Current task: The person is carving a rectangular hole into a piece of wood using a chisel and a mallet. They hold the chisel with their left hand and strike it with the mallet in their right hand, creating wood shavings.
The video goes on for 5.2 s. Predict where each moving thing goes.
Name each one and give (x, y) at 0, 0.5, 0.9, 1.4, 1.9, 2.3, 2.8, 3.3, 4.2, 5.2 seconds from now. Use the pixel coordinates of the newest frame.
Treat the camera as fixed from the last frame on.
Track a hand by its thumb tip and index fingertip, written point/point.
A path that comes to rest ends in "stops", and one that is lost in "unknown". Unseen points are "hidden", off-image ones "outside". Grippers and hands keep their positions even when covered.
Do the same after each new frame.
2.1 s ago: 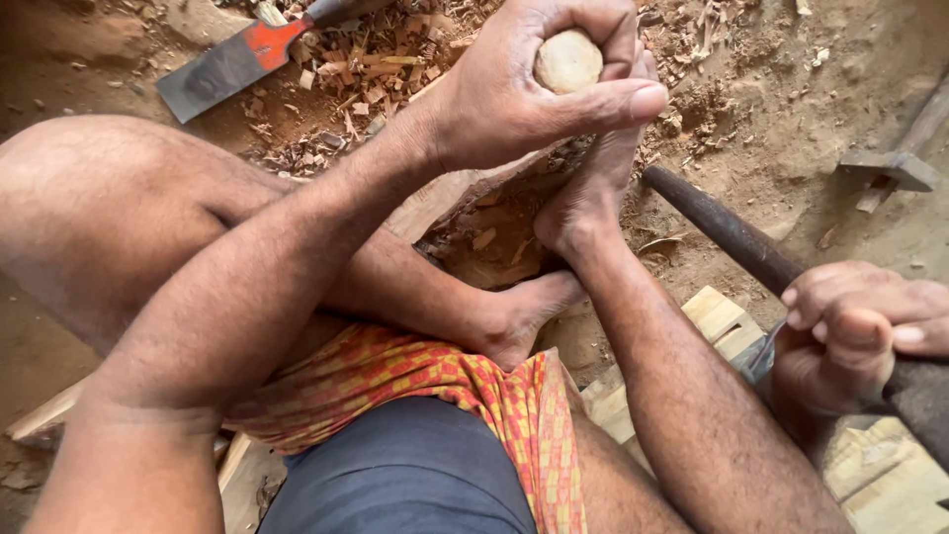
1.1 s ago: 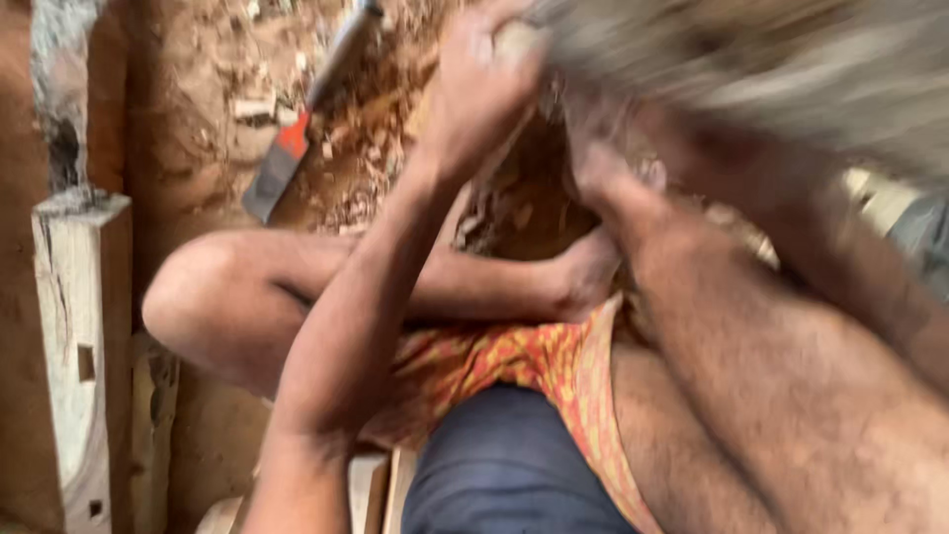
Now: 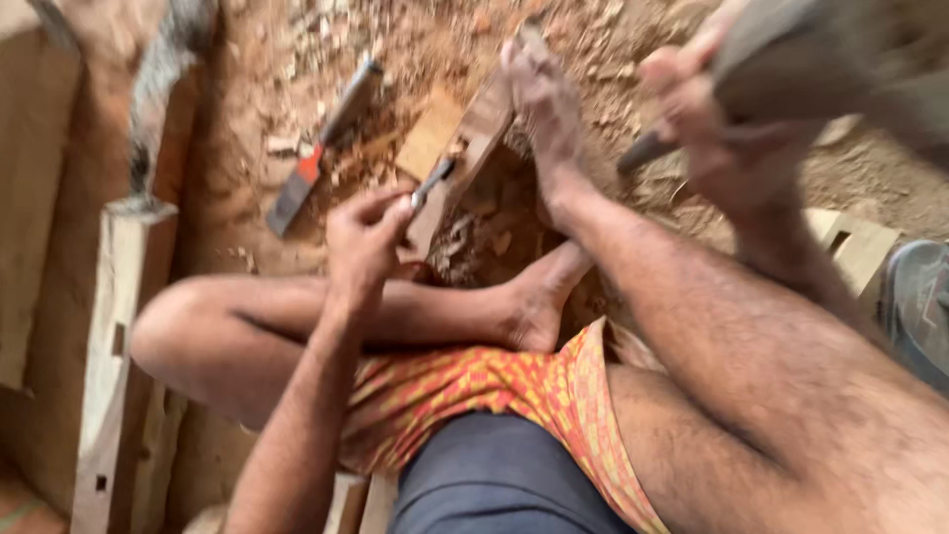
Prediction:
narrow chisel with wooden handle: (412, 202) (388, 186) (332, 91) (404, 142) (410, 222) (421, 228) (397, 214) (336, 89) (402, 209) (426, 205)
adze with dark handle (mallet): (734, 96) (770, 105) (830, 114) (810, 125) (794, 115) (813, 107) (851, 117) (841, 131) (760, 129) (832, 120)
left hand: (408, 216)/(410, 202) (385, 207)/(402, 195) (365, 91)/(350, 66) (434, 127)/(442, 154) (411, 238)/(425, 234) (413, 262)/(420, 232) (363, 249)/(373, 252) (407, 68)/(400, 68) (422, 190)/(430, 211) (412, 231)/(424, 240)
right hand: (668, 63)/(713, 32) (709, 71)/(758, 60) (814, 65)/(850, 49) (818, 101)/(864, 76) (744, 96)/(783, 80) (792, 65)/(830, 56) (844, 90)/(873, 81) (522, 47)/(578, 34) (519, 37)/(544, 11) (816, 80)/(855, 67)

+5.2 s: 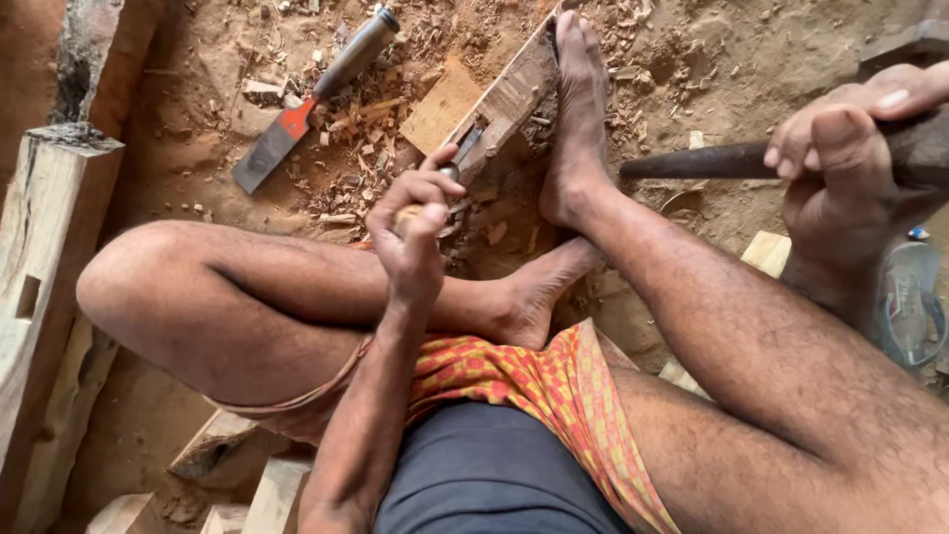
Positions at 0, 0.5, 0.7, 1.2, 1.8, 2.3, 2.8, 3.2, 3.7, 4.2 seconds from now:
narrow chisel with wooden handle: (440, 181) (400, 98) (402, 75) (515, 16) (573, 107) (562, 62) (591, 23) (535, 39) (636, 31) (645, 63)
adze with dark handle (mallet): (845, 159) (855, 156) (859, 181) (833, 203) (848, 140) (800, 187) (854, 207) (856, 206) (862, 156) (884, 165)
left hand: (423, 207)/(432, 217) (506, 148)/(505, 51) (514, 52)/(479, 4) (563, 38)/(528, 10) (587, 139)/(593, 107) (614, 39)/outside (632, 38)/(631, 41) (588, 66)/(560, 58) (665, 61)/(640, 36) (646, 116)/(625, 88)
right hand: (842, 119)/(872, 114) (846, 115)/(896, 108) (870, 154)/(921, 145) (828, 192)/(882, 167) (848, 152)/(885, 118) (549, 100)/(559, 94) (554, 90)/(559, 88) (556, 84)/(554, 85) (547, 90)/(544, 96) (561, 86)/(552, 94)

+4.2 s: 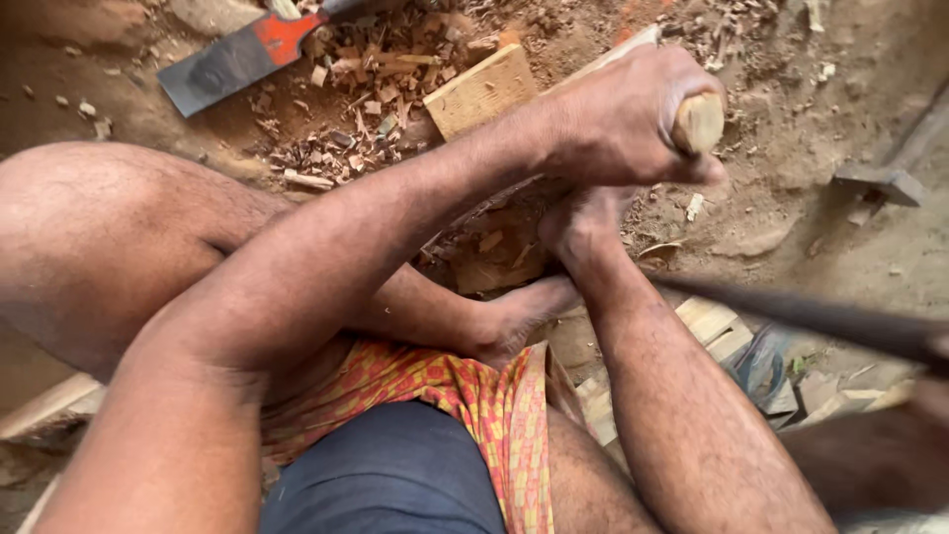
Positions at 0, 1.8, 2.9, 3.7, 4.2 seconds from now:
narrow chisel with wooden handle: (695, 123) hidden (625, 80) (687, 131) (639, 108)
adze with dark handle (mallet): (860, 323) (799, 322) (807, 362) (844, 280) (815, 309)
left hand: (675, 177)/(663, 136) (714, 136)/(699, 110) (675, 133)/(638, 124) (697, 178)/(693, 131) (696, 132)/(672, 102)
right hand: (614, 117)/(587, 105) (660, 117)/(610, 100) (654, 98)/(609, 93) (628, 118)/(597, 113) (627, 120)/(596, 111)

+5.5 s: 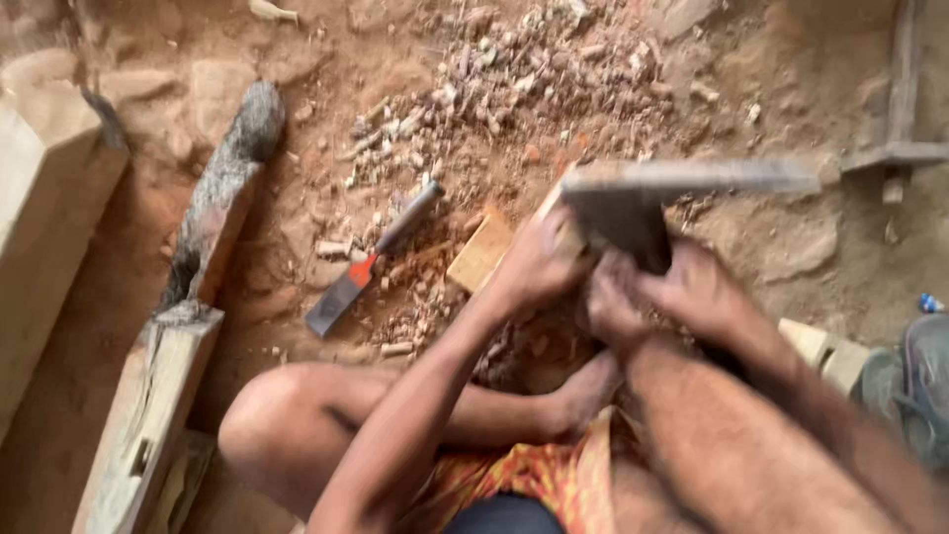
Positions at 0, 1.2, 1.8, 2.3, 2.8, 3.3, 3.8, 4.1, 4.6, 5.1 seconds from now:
narrow chisel with wooden handle: (566, 237) (532, 297) (602, 232) (596, 221) (563, 259) (506, 298) (500, 242) (528, 284) (472, 279) (492, 302)
adze with dark handle (mallet): (645, 230) (839, 317) (806, 305) (837, 350) (654, 247) (807, 311) (814, 308) (769, 282) (598, 267) (618, 276)
left hand: (590, 240)/(585, 225) (613, 257)/(576, 271) (640, 266)/(607, 255) (612, 243)/(609, 233) (596, 266)/(579, 253) (582, 316)/(546, 279) (561, 251)/(532, 253) (577, 297)/(542, 278) (521, 296)/(514, 277) (541, 307)/(532, 298)
right hand: (614, 273)/(619, 259) (868, 278)/(846, 303) (884, 309)/(858, 302) (606, 236)/(603, 223) (609, 280)/(630, 270) (817, 282)/(801, 301) (925, 338)/(886, 343) (819, 259)/(807, 283) (595, 255)/(606, 265) (591, 254)/(587, 254)

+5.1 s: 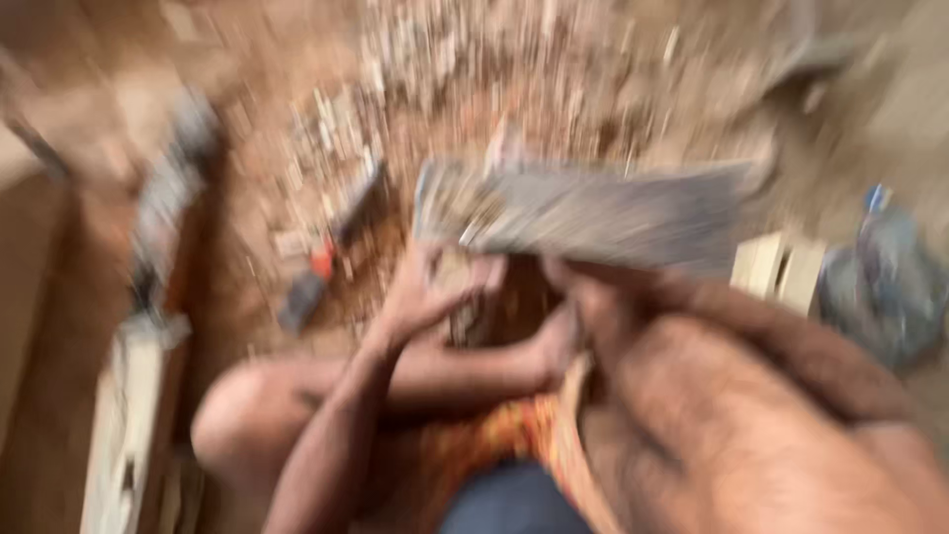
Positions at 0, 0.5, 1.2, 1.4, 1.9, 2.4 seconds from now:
narrow chisel with wooden handle: (449, 270) (454, 261) (445, 312) (441, 292) (454, 210) (494, 267)
adze with dark handle (mallet): (564, 223) (720, 185) (709, 208) (706, 219) (705, 237) (740, 224)
left hand: (495, 264)/(489, 261) (511, 248)/(494, 249) (483, 327)/(462, 336) (450, 328)/(432, 342) (510, 212)/(478, 225) (540, 267)/(503, 262)
right hand: (533, 204)/(532, 207) (728, 167)/(703, 156) (631, 171)/(672, 168) (638, 205)/(681, 201) (517, 159)/(520, 144) (501, 158)/(498, 161)

